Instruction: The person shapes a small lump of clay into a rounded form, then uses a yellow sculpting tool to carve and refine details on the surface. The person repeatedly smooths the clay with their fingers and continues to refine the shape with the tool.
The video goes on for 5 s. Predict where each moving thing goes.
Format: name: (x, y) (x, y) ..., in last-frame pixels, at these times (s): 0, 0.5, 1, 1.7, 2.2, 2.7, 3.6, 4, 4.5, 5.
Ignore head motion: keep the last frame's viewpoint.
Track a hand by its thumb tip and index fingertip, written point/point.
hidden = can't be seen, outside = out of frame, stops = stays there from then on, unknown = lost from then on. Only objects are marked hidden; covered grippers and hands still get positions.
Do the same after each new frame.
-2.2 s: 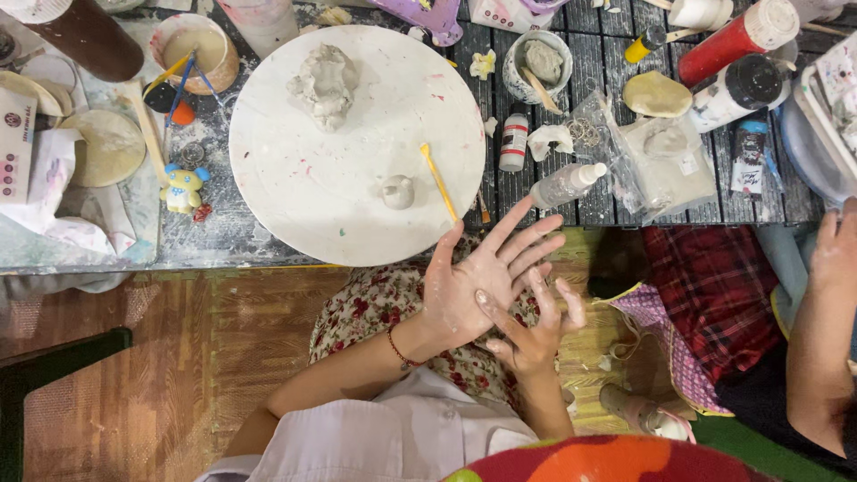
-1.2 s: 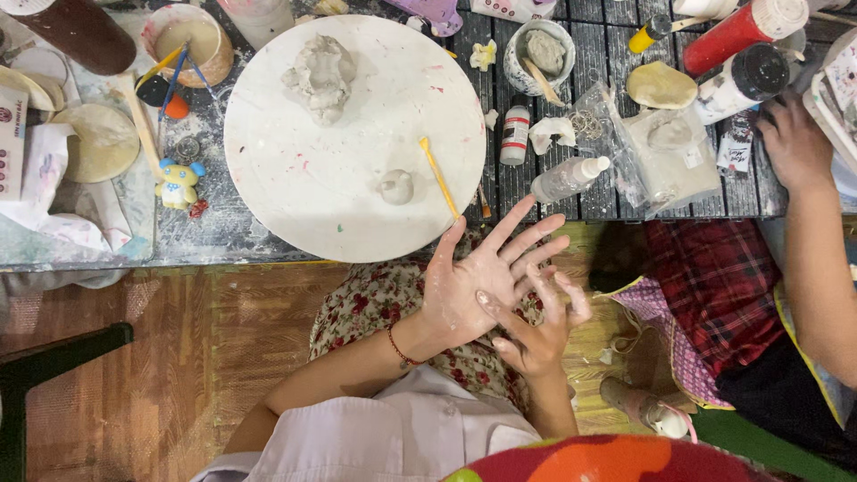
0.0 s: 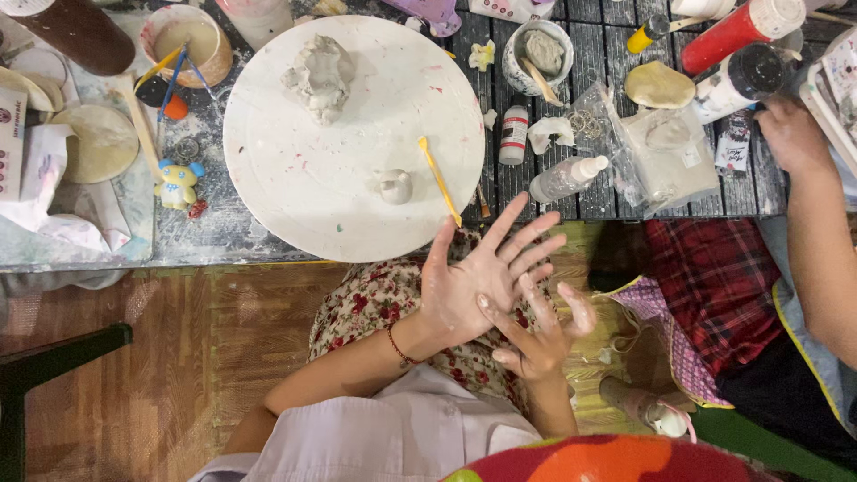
clear spray bottle: (566, 178) (566, 178) (566, 178) (566, 178) (566, 178) (566, 178) (455, 260) (468, 264) (466, 269) (556, 234)
left hand: (446, 216)/(528, 197) (460, 213)/(539, 203) (459, 217)/(535, 203) (487, 253)/(530, 219) (526, 297)/(534, 285) (483, 274)/(482, 266) (384, 207)/(382, 195) (393, 213)/(390, 200) (395, 214)/(391, 200) (398, 216)/(392, 207)
right hand: (489, 356)/(488, 300) (511, 328)/(507, 297) (487, 320)/(510, 299) (507, 300)/(516, 301) (540, 288)/(550, 294) (538, 183)/(628, 151) (437, 253)/(454, 236) (449, 249)/(467, 238) (446, 260)/(463, 245) (540, 216)/(595, 204)

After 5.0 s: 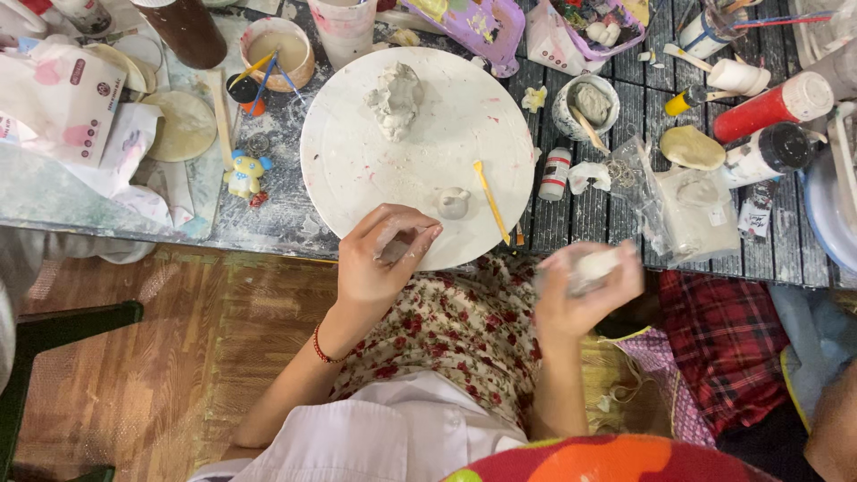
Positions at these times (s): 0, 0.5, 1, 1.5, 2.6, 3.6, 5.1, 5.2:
clear spray bottle: (583, 272) (601, 212) stops
small rounded clay figure: (453, 202) (453, 202) (453, 202) (453, 202) (451, 223) (452, 223) (464, 227) (463, 227)
right hand: (567, 253)/(623, 249) (581, 202)/(654, 204) (505, 237)/(542, 225) (444, 232)/(473, 205) (437, 239)/(471, 227) (436, 240)/(473, 226) (452, 240)/(486, 232) (450, 240)/(484, 231)

